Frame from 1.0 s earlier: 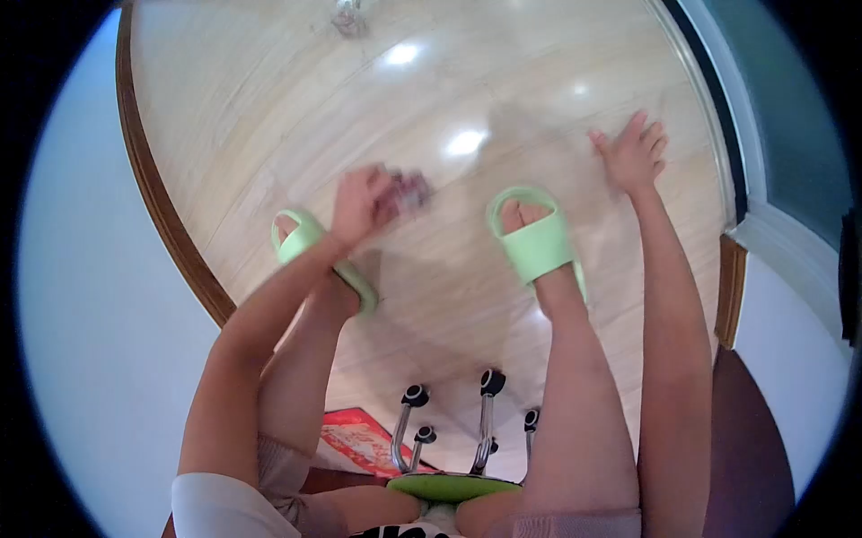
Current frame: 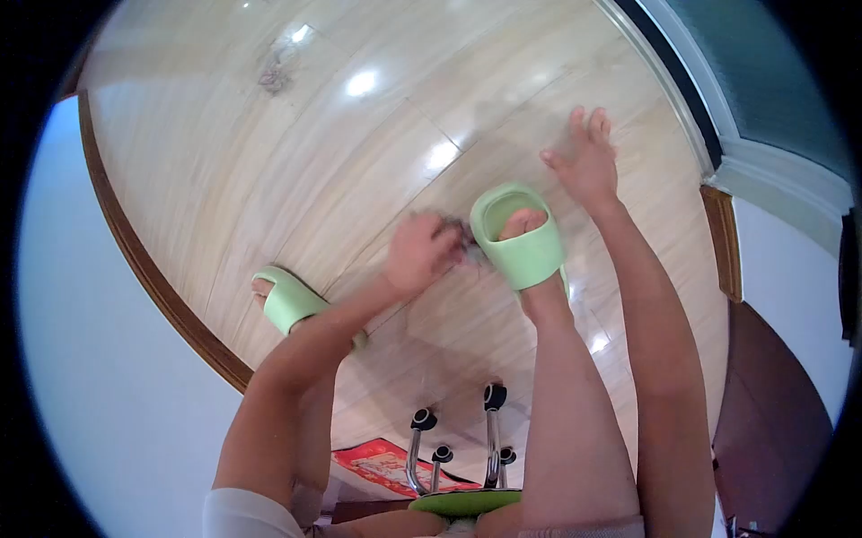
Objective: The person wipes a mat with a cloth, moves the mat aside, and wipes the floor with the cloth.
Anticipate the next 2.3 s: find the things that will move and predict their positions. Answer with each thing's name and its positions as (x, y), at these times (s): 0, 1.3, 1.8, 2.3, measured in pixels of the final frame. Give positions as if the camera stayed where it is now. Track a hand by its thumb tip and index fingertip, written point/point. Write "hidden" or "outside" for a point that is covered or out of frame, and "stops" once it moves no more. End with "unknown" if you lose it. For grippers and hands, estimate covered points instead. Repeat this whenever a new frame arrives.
pink and grey patterned cloth: (462, 243) (569, 156) (502, 34) (661, 181)
left hand: (451, 243)/(448, 231) (542, 158)/(554, 138) (504, 43)/(491, 22) (562, 177)/(567, 139)
right hand: (543, 154)/(579, 107) (642, 172)/(639, 146) (619, 168)/(617, 151) (689, 177)/(671, 169)

